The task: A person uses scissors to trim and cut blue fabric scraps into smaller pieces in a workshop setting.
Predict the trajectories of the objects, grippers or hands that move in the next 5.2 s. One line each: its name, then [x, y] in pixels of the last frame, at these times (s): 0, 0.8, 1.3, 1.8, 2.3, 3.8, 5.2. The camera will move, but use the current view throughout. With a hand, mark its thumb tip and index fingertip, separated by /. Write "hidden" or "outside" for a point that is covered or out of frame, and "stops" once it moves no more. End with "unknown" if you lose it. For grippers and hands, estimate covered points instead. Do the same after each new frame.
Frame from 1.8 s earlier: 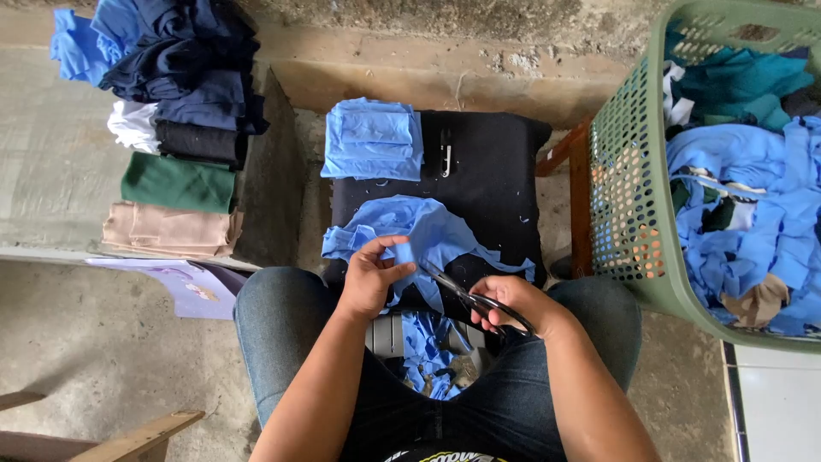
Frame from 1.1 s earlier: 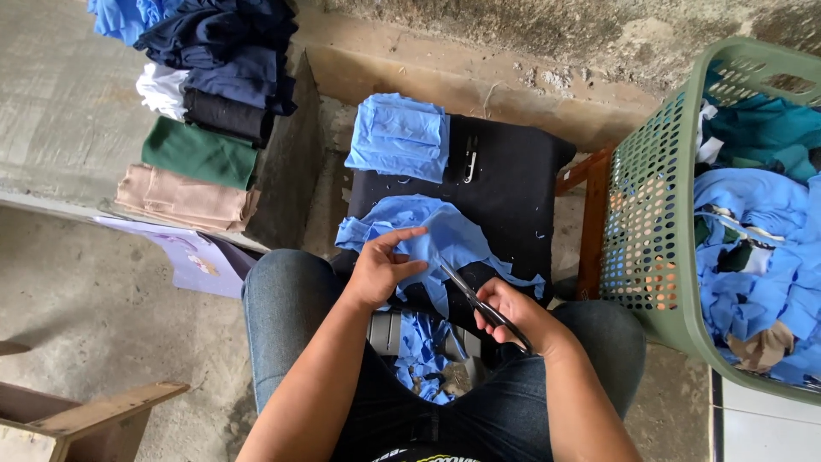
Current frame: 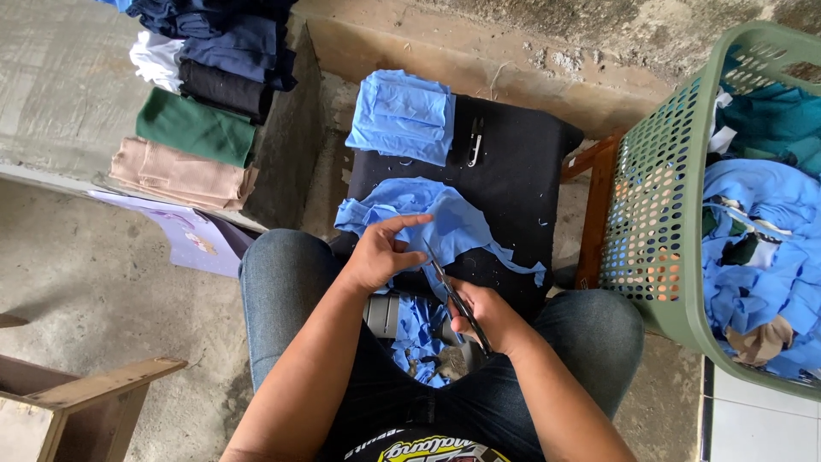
right hand: [450, 332]/[437, 291] [437, 305]/[435, 294] [438, 300]/[436, 294] [437, 299]/[437, 295] [437, 298]/[437, 294] [436, 301]/[439, 296] [434, 310]/[440, 292]

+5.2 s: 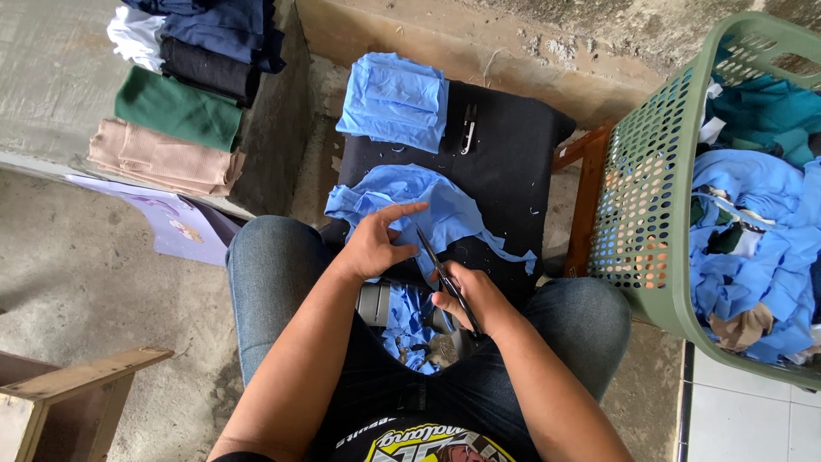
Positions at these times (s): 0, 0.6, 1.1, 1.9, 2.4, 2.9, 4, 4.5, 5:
black-handled scissors: [444, 276] [444, 276] [442, 273] [443, 274] [443, 273] [443, 273] [447, 277] [462, 266] [462, 256]
left hand: [418, 244]/[429, 198] [418, 248]/[429, 201] [418, 250]/[430, 202] [416, 247]/[431, 193] [416, 249]/[431, 195] [417, 249]/[434, 195] [411, 235]/[422, 200] [405, 238]/[420, 205] [432, 254]/[445, 241]
right hand: [426, 299]/[432, 281] [428, 287]/[430, 280] [427, 285]/[431, 279] [429, 297]/[433, 285] [430, 291]/[434, 282] [429, 288]/[433, 281] [437, 300]/[438, 283] [436, 284]/[448, 264] [447, 260]/[460, 238]

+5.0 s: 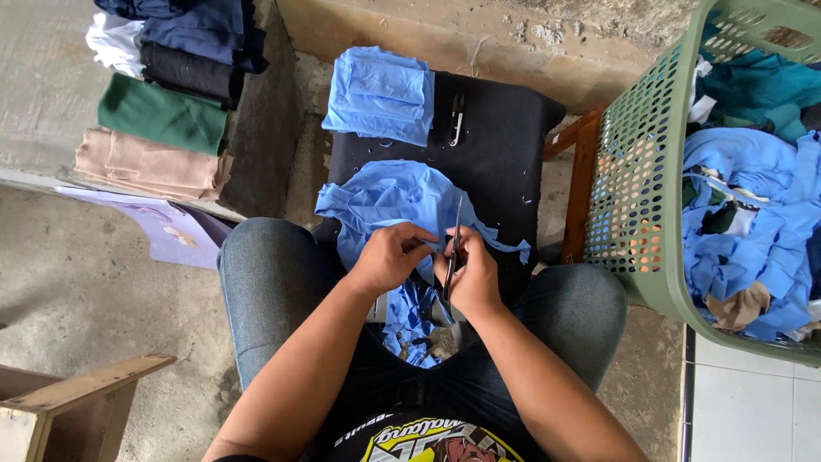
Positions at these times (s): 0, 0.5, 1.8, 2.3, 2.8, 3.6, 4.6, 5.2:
black-handled scissors: [454, 249] [471, 240] [474, 245] [448, 257] [446, 261] [446, 262] [446, 261] [472, 244]
left hand: [423, 248]/[436, 235] [423, 241]/[417, 253] [410, 237]/[417, 222] [410, 242]/[415, 209] [410, 247]/[415, 206] [408, 248]/[416, 207] [406, 251]/[416, 208] [415, 249]/[424, 212]
right hand: [439, 254]/[451, 231] [444, 268]/[448, 237] [445, 259]/[458, 228] [425, 287]/[440, 246] [425, 293]/[444, 253] [426, 292]/[441, 255] [428, 288]/[444, 257] [435, 264]/[457, 241]

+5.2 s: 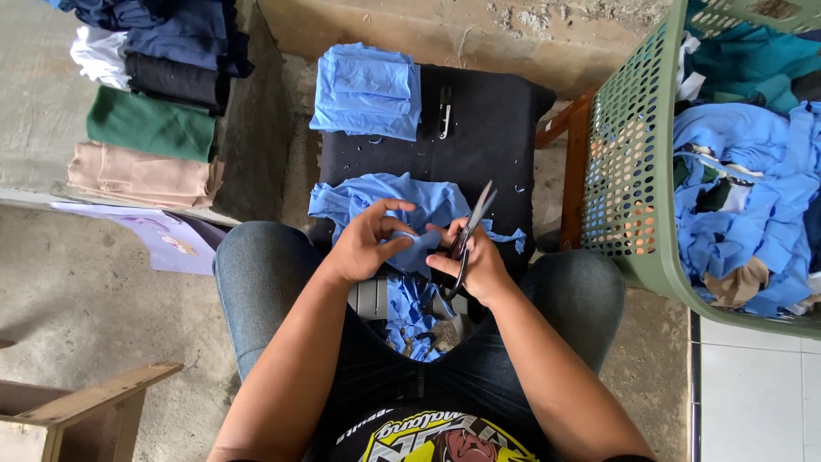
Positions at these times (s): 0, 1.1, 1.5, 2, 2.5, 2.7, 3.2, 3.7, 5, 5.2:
black-handled scissors: [466, 236] [480, 223] [499, 202] [442, 268] [469, 228] [487, 223] [496, 221] [470, 227] [507, 218] [538, 216]
ragged light blue fabric scrap: [405, 216] [398, 219] [400, 215] [396, 222] [403, 225] [402, 220] [419, 213] [423, 230] stops
left hand: [407, 245]/[414, 207] outside/[745, 441] [506, 263]/[509, 252] [400, 233]/[398, 226] [415, 251]/[415, 226] [382, 217]/[362, 193] [395, 220]/[403, 150] [422, 251]/[420, 240] [386, 245]/[403, 205] [384, 247]/[404, 197]
right hand: [429, 258]/[450, 234] [447, 235]/[470, 218] [466, 220]/[476, 213] [424, 296]/[427, 268] [444, 240]/[463, 221] [454, 241]/[471, 218] [469, 232]/[470, 216] [443, 233]/[458, 220] [473, 212]/[499, 210] [508, 201]/[533, 204]

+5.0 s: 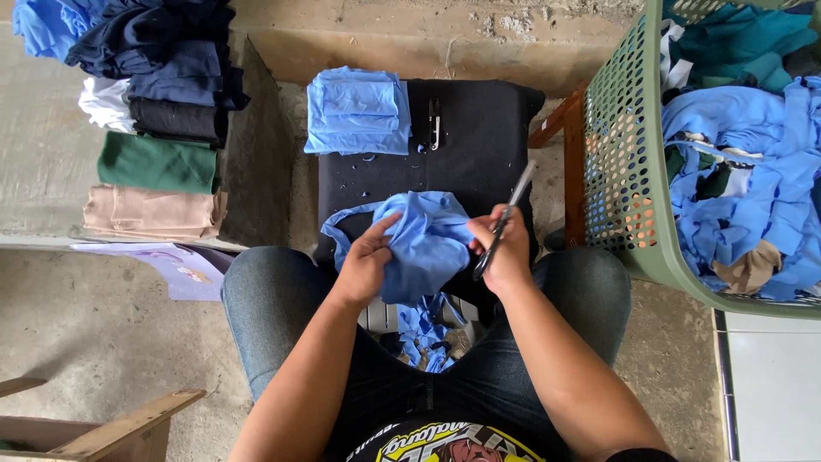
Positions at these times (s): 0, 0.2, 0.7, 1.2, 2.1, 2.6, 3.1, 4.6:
black-handled scissors: [502, 223] [532, 219] [462, 238] [481, 229] [484, 229] [473, 232] [481, 233] [471, 283]
left hand: [385, 260]/[398, 219] [382, 263]/[398, 213] [400, 239]/[412, 237] [392, 253]/[390, 204] [409, 267]/[415, 229] [416, 275]/[418, 242] [417, 275]/[421, 252] [407, 271]/[410, 243]
right hand: [467, 221]/[493, 216] [501, 207]/[527, 208] [435, 250]/[453, 236] [448, 245]/[469, 228] [454, 234]/[466, 220] [439, 253]/[454, 222] [449, 242]/[459, 222] [460, 319]/[444, 286]

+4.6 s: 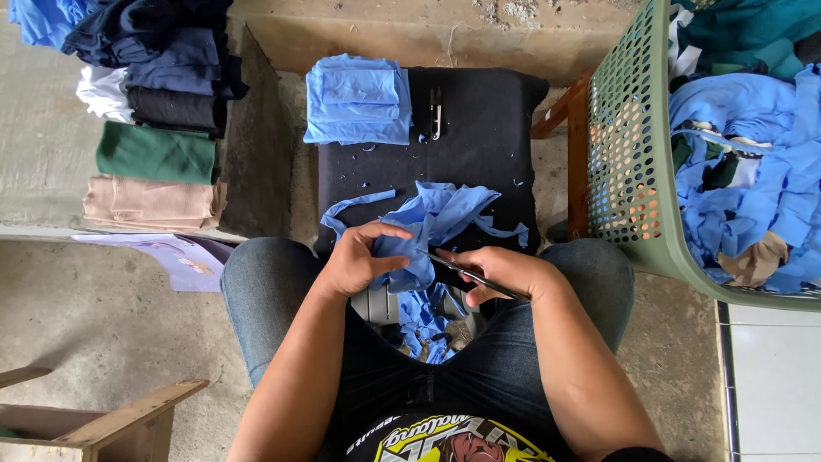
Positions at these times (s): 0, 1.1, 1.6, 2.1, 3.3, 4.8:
black-handled scissors: [472, 275] [462, 280] [452, 281] [449, 281] [439, 281] [470, 266]
left hand: [408, 263]/[411, 234] [418, 269]/[416, 251] [416, 271]/[413, 257] [415, 271]/[412, 260] [408, 271]/[402, 263] [384, 254]/[390, 202]
right hand: [461, 311]/[444, 278] [447, 313]/[420, 268] [447, 317]/[423, 280] [444, 317]/[440, 299] [432, 313]/[427, 288] [443, 288]/[440, 260]

